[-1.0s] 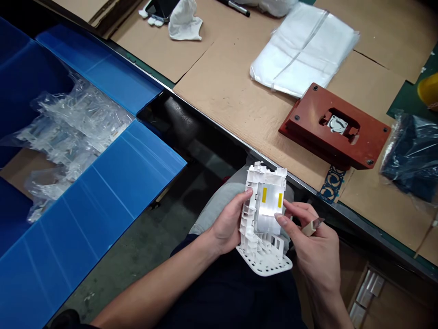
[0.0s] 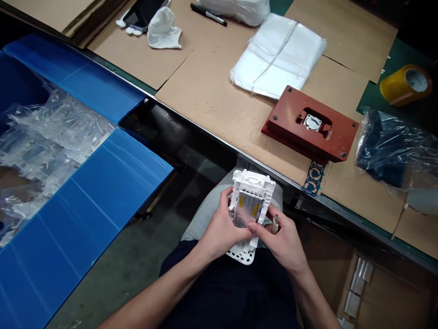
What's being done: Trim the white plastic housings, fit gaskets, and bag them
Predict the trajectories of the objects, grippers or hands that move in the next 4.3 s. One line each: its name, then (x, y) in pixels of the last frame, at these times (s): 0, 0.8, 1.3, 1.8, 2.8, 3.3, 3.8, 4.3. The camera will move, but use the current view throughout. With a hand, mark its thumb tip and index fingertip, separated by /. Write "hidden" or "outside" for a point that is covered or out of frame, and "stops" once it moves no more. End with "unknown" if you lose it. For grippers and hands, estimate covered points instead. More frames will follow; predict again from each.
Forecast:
white plastic housing: (249, 215) (236, 240) (240, 246) (238, 244) (242, 248) (241, 209) (244, 206) (247, 205)
metal plate with yellow strips: (248, 209) (238, 236) (241, 242) (240, 237) (245, 228) hidden hidden hidden
beige-handled trimming knife: (274, 223) (251, 253) (255, 258) (271, 236) (337, 184) (338, 225) (292, 226) (292, 223)
black square gasket: (311, 186) (311, 186) (311, 186) (311, 186) (321, 175) (302, 201) (252, 211) (253, 209)
left hand: (259, 229)/(238, 190) (244, 260)/(235, 231) (247, 265)/(237, 235) (247, 259)/(237, 227) (252, 211)/(247, 201) (254, 213)/(240, 199) (248, 211)/(244, 209) (248, 210)/(246, 210)
right hand: (250, 221)/(250, 203) (237, 247)/(239, 231) (240, 252)/(242, 238) (253, 232)/(252, 216) (332, 182)/(331, 172) (315, 205)/(321, 187) (266, 215)/(278, 190) (266, 213)/(277, 190)

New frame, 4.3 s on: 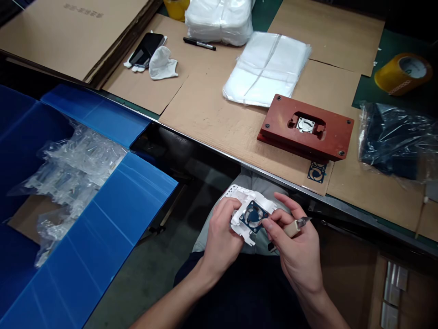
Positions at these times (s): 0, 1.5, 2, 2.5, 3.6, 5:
white plastic housing: (248, 213) (246, 212) (243, 210) (272, 188) (330, 89) hidden
beige-handled trimming knife: (293, 228) (292, 228) (266, 241) hidden hidden hidden
black square gasket: (254, 217) (252, 215) (245, 210) (231, 176) hidden hidden
flat stack of plastic bags: (268, 69) (268, 69) (268, 69) (268, 69) (268, 69) (253, 65)
left hand: (250, 217)/(248, 218) (248, 217)/(245, 217) (244, 216)/(242, 215) (263, 196)/(250, 176) (234, 195)/(235, 186) unknown
right hand: (266, 219)/(276, 195) (269, 214)/(275, 195) (251, 240)/(244, 216) (318, 192)/(304, 178) (348, 98)/(339, 45) (251, 89)/(255, 86)

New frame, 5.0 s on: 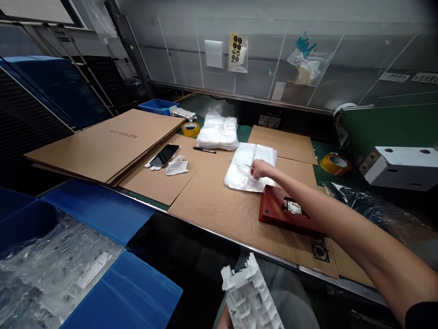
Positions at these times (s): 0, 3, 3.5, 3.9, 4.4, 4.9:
white plastic housing: hidden hidden hidden hidden (251, 188) (242, 178)
flat stack of plastic bags: (250, 167) (257, 165) stops
right hand: (250, 179)/(252, 176) (280, 166)/(280, 162) (282, 172)/(282, 169) (281, 175)/(282, 173) (267, 170)/(266, 169) (267, 170)/(269, 171)

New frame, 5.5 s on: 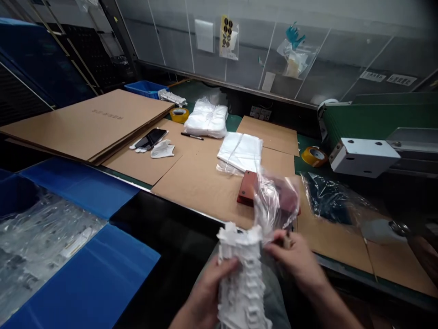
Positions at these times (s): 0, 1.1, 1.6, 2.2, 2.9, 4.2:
white plastic housing: (242, 277) outside outside outside (219, 308) (218, 297)
beige-handled trimming knife: (286, 241) (296, 282) (291, 281) (288, 277) outside (268, 288)
clear plastic bag: (275, 203) (305, 278) (289, 268) (294, 271) (249, 264) (219, 294)
left hand: (235, 251)/(245, 243) outside/(236, 258) (253, 325)/(256, 300) outside/(247, 269) (212, 276)/(216, 284) (201, 291)/(206, 287)
right hand: (267, 246)/(272, 245) (275, 273)/(270, 279) (267, 295)/(268, 281) (271, 277)/(262, 277) outside (241, 286)/(243, 263)

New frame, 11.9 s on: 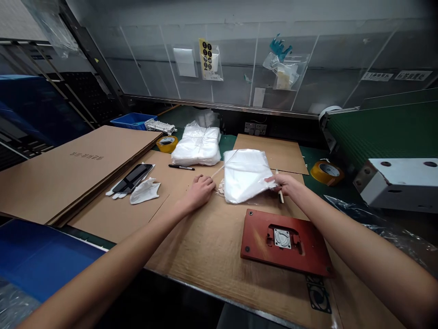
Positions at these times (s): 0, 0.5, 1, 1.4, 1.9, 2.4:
beige-handled trimming knife: hidden hidden (297, 160) (252, 176) (270, 156) (256, 152)
yellow tape roll: (327, 172) (306, 163) (283, 153) (226, 167) (245, 147) (248, 149)
left hand: (216, 191)/(215, 190) (235, 193)/(237, 190) (227, 167)/(232, 163) (212, 156)/(238, 163) (220, 161)/(225, 157) (241, 193)/(239, 182)

